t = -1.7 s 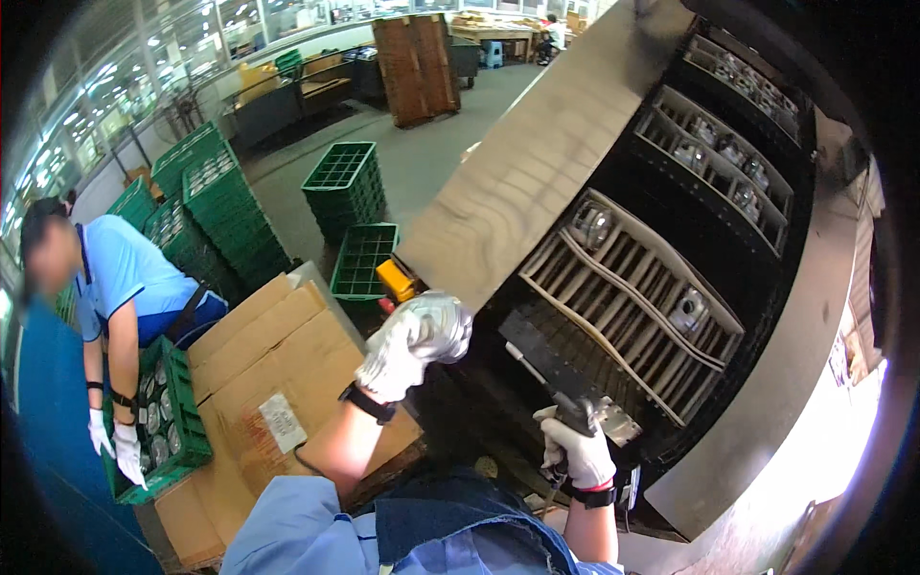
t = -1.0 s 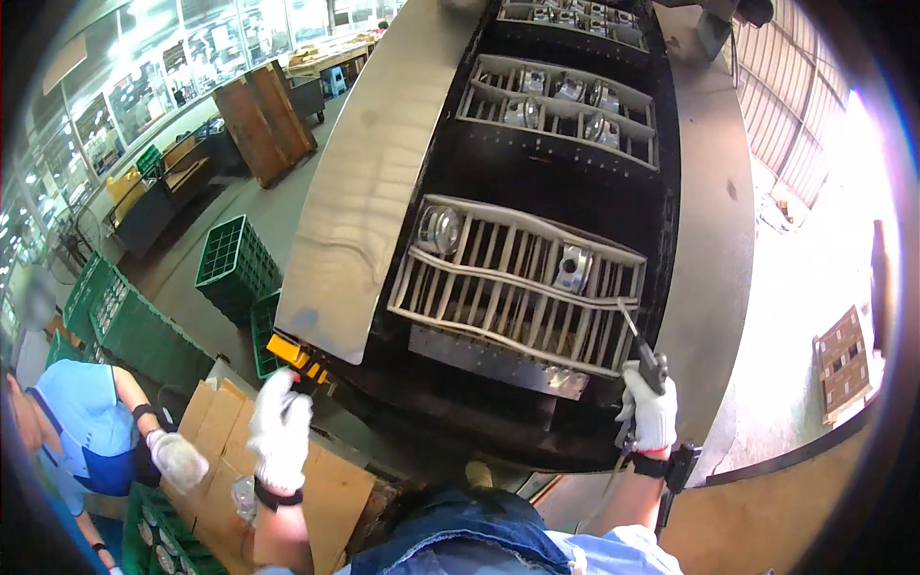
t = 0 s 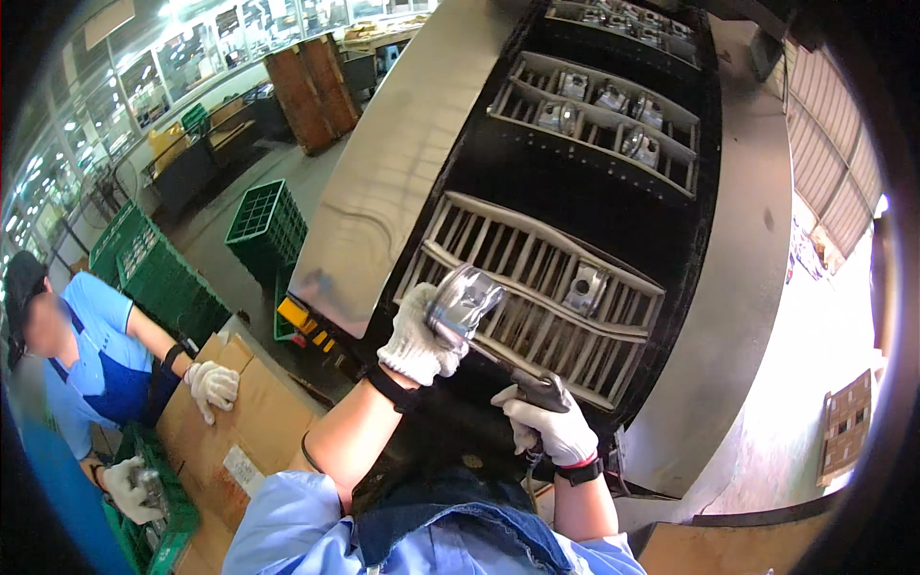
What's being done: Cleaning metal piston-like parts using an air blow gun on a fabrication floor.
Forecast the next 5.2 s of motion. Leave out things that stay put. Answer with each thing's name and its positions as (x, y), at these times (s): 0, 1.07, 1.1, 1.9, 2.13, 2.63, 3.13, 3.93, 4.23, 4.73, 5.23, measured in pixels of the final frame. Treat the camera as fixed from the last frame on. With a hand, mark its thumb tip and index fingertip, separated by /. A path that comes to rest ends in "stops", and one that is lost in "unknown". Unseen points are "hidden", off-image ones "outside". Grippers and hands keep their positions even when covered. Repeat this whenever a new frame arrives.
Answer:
black air blow gun: (539, 391) (652, 403) (657, 410) (592, 410) (530, 402) (442, 462) (415, 456) (546, 344) (565, 354) (595, 382) hidden
silver metal piston: (463, 303) (234, 441) (234, 441) hidden hidden hidden hidden hidden hidden hidden hidden
silver metal piston: (585, 287) (585, 287) (585, 287) (535, 300) (436, 302) (273, 419) (227, 455) hidden hidden hidden hidden
left hand: (428, 282)/(446, 286) (313, 371)/(292, 335) (348, 366)/(328, 327) (509, 273)/(549, 278) (424, 283)/(465, 285) (270, 406)/(279, 393) (291, 430)/(267, 401) (539, 416)/(554, 401) (567, 451)/(583, 427) (567, 464)/(590, 437) (537, 492)/(552, 475)
right hand: (513, 409)/(503, 406) (627, 405)/(625, 403) (626, 414)/(624, 411) (565, 421)/(556, 413) (500, 422)/(492, 418) (426, 485)/(421, 478) (397, 475)/(395, 455) (437, 471)/(436, 400) (442, 408)/(440, 391) (428, 398)/(429, 390) (438, 448)/(423, 428)

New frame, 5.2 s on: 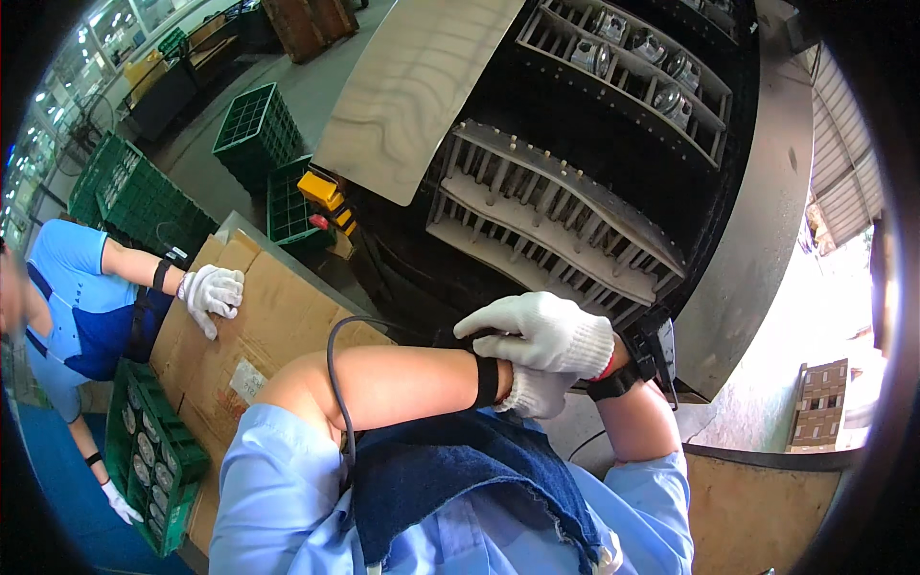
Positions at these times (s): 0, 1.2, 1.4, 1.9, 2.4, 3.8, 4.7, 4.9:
black air blow gun: hidden (731, 244) (712, 232) (728, 266) (653, 245) (742, 273) (690, 244) (660, 236)
silver metal piston: (591, 57) (591, 57) (591, 57) (581, 63) (554, 135) hidden hidden hidden
silver metal piston: (671, 103) (671, 103) (671, 103) (671, 103) (671, 103) (671, 103) (622, 121) (568, 121)
left hand: (554, 399)/(564, 384) (558, 160)/(547, 122) (587, 90)/(558, 49) (585, 67)/(558, 32) (521, 111)/(579, 132) (613, 162)/(592, 102) (621, 125)/(622, 113) (562, 132)/(555, 106)
right hand: (479, 349)/(461, 329) (705, 239)/(695, 238) (697, 237)/(690, 243) (713, 266)/(705, 261) (630, 256)/(615, 256) (723, 271)/(718, 277) (665, 248)/(657, 249) (633, 250)/(622, 252)

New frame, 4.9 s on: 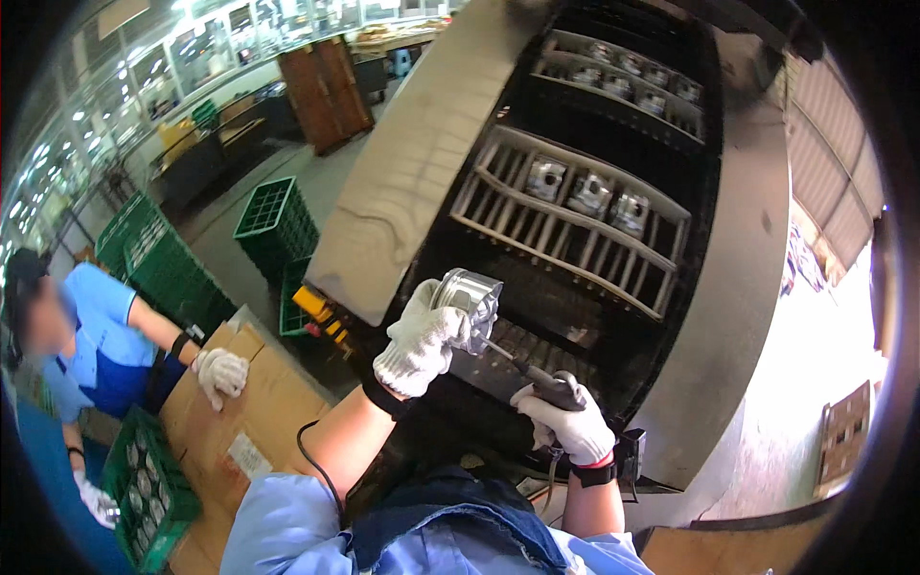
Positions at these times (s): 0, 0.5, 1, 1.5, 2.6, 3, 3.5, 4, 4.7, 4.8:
black air blow gun: (555, 388) (446, 419) (375, 459) (686, 352) (597, 362) (511, 380) (412, 422) (693, 367) (661, 373) (634, 360)
silver metal piston: (467, 308) (326, 356) (256, 428) hidden hidden hidden hidden hidden hidden hidden
silver metal piston: (545, 178) (545, 178) (545, 178) (545, 178) (524, 257) (333, 321) (224, 414) (243, 406) hidden hidden
silver metal piston: (591, 194) (591, 194) (591, 194) (591, 194) (591, 194) (591, 194) (591, 194) (591, 194) (557, 217) (538, 239)
left hand: (460, 319)/(463, 292) (335, 363)/(332, 336) (264, 424)/(243, 403) (326, 349)/(298, 318) (513, 272)/(512, 249) (374, 320)/(358, 301) (266, 420)/(235, 401) (501, 265)/(483, 219) (531, 194)/(556, 195) (515, 222)/(541, 220)
right hand: (524, 403)/(520, 402) (420, 439)/(421, 436) (360, 480)/(368, 474) (665, 356)/(662, 358) (571, 372)/(568, 369) (486, 397)/(481, 403) (397, 446)/(397, 444) (673, 368)/(667, 370) (633, 388)/(624, 380) (606, 375)/(597, 371)

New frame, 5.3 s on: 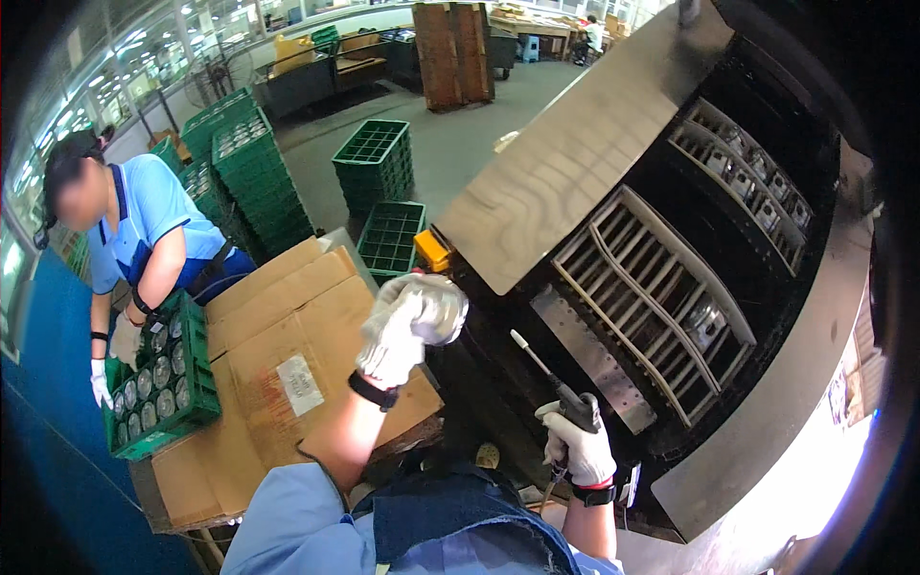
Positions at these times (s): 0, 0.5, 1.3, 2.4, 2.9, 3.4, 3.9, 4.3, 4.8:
black air blow gun: (576, 408) (629, 411) (701, 459) (456, 406) (729, 279) (812, 255) (813, 262) (818, 265) (767, 313)
silver metal piston: (438, 310) (286, 350) hidden hidden hidden hidden hidden hidden hidden
silver metal piston: (704, 326) (704, 326) (706, 318) (324, 331) (313, 363) hidden hidden hidden hidden
silver metal piston: (719, 161) (719, 161) (719, 161) (719, 161) (719, 161) (719, 161) (701, 163) (699, 163) (669, 185)
left hand: (411, 292)/(427, 281) (284, 336)/(283, 332) (693, 329)/(679, 326) (350, 341)/(323, 309) (313, 341)/(290, 323) (556, 232)/(551, 185) (700, 170)/(689, 146) (689, 170)/(685, 140) (630, 176)/(654, 178)
right hand: (548, 416)/(542, 415) (607, 421)/(606, 404) (681, 456)/(678, 452) (435, 427)/(432, 418) (709, 291)/(705, 298) (802, 260)/(801, 277) (806, 264)/(798, 276) (808, 265)/(805, 279) (753, 321)/(750, 326)

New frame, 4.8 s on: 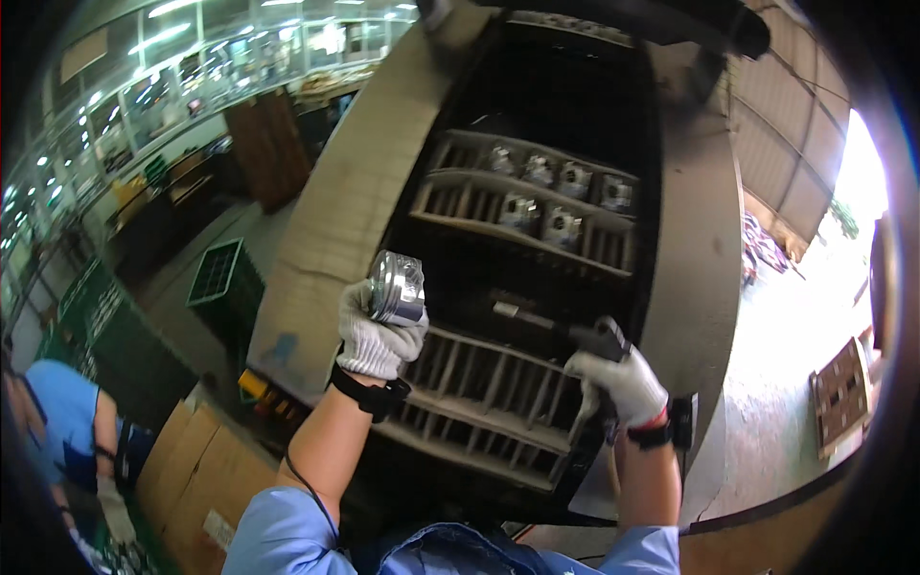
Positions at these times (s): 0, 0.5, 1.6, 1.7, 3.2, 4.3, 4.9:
black air blow gun: (598, 339) (409, 456) (351, 489) (351, 488) (646, 402) (358, 458) (298, 492)
silver metal piston: (397, 287) (306, 404) (254, 466) (249, 466) (212, 496) stops
silver metal piston: (519, 213) (519, 213) (519, 213) (519, 213) (524, 228) (223, 434) (214, 458)
left hand: (373, 281)/(403, 266) (287, 389)/(319, 380) (247, 461)/(271, 442) (237, 462)/(261, 444) (533, 230)/(513, 202) (219, 424)/(221, 403) (209, 455)/(204, 454)
right hand: (578, 361)/(581, 362) (385, 477)/(390, 475) (342, 514)/(345, 516) (340, 512)/(343, 514) (621, 408)/(618, 411) (344, 481)/(350, 478) (292, 509)/(310, 506)

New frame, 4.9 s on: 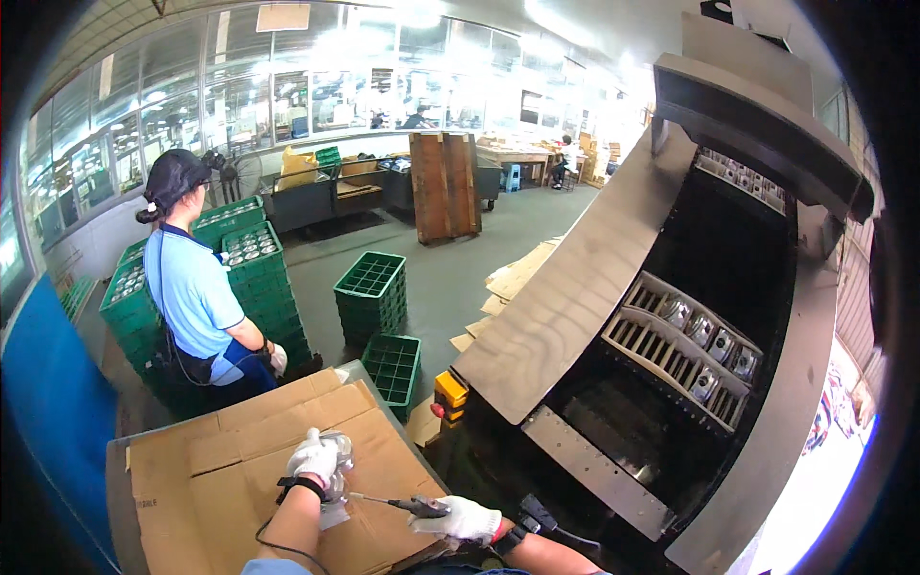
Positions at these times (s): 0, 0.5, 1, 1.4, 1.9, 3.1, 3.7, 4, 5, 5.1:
black air blow gun: (424, 507) (704, 465) (725, 490) (727, 488) (610, 469) (497, 491) (665, 436) (744, 447) (733, 443) (727, 432)
silver metal piston: (704, 385) (704, 385) (705, 390) (696, 391) (551, 410) (416, 438) (275, 449) (308, 445) hidden hidden
left hand: (329, 443)/(317, 438) (407, 402)/(388, 378) (707, 401)/(693, 374) (685, 378)/(692, 373) (530, 392)/(553, 395) (389, 422)/(426, 426) (264, 430)/(258, 428) (401, 372)/(385, 354) (673, 309)/(661, 312) (661, 309)/(646, 308)
right hand: (414, 519)/(424, 521) (684, 472)/(680, 477) (711, 492)/(706, 497) (705, 486)/(702, 485) (584, 485)/(578, 488) (474, 506)/(470, 501) (646, 447)/(643, 447) (732, 448)/(730, 455) (719, 449)/(713, 448) (711, 439)/(706, 435)

